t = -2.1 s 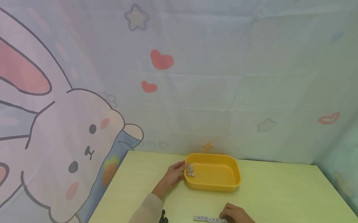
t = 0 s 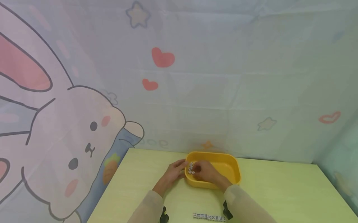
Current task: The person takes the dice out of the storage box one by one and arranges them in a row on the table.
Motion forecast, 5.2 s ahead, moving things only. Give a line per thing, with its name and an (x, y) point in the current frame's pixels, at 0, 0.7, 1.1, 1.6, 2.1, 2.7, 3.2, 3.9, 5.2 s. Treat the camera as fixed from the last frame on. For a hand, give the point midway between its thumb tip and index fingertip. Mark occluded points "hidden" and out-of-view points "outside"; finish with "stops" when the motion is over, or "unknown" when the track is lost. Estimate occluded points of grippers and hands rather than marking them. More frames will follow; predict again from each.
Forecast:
small white die: (193, 172) (199, 171) (204, 178) (225, 205) (231, 218) (229, 217) (229, 218) (228, 216) (227, 220)
right hand: (191, 169) (196, 168) (200, 175) (220, 199) (225, 212) (223, 212) (222, 212) (222, 211) (219, 214)

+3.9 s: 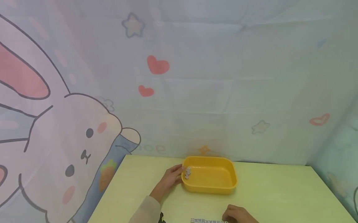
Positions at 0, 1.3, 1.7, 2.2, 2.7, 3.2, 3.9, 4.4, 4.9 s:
small white die: (187, 177) (187, 177) (187, 177) (187, 177) (187, 177) (187, 177) (187, 177) (194, 172) (209, 184)
right hand: (220, 217) (216, 220) (216, 216) (199, 180) (187, 170) (185, 173) (185, 174) (192, 170) (205, 181)

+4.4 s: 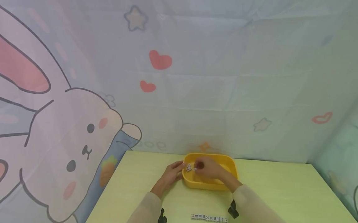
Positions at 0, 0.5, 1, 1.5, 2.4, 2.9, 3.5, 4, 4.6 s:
small white die: (195, 169) (210, 182) (225, 205) (232, 218) (229, 221) (229, 222) (229, 222) (229, 222) hidden
right hand: (193, 166) (206, 178) (220, 201) (226, 212) (221, 215) (220, 215) (202, 176) (188, 164) (188, 165)

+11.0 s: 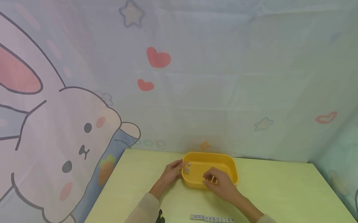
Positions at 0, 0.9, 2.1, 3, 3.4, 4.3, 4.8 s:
small white die: (187, 172) (187, 173) (191, 174) (229, 199) (236, 218) outside hidden
right hand: (200, 176) (186, 169) (189, 171) (223, 195) (230, 211) (229, 219) (229, 218)

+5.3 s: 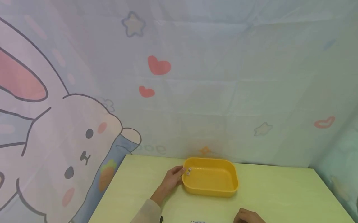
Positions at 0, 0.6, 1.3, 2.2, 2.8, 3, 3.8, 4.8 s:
small white die: (190, 170) (190, 170) (190, 170) (190, 172) (192, 174) (193, 175) (194, 172) (219, 190)

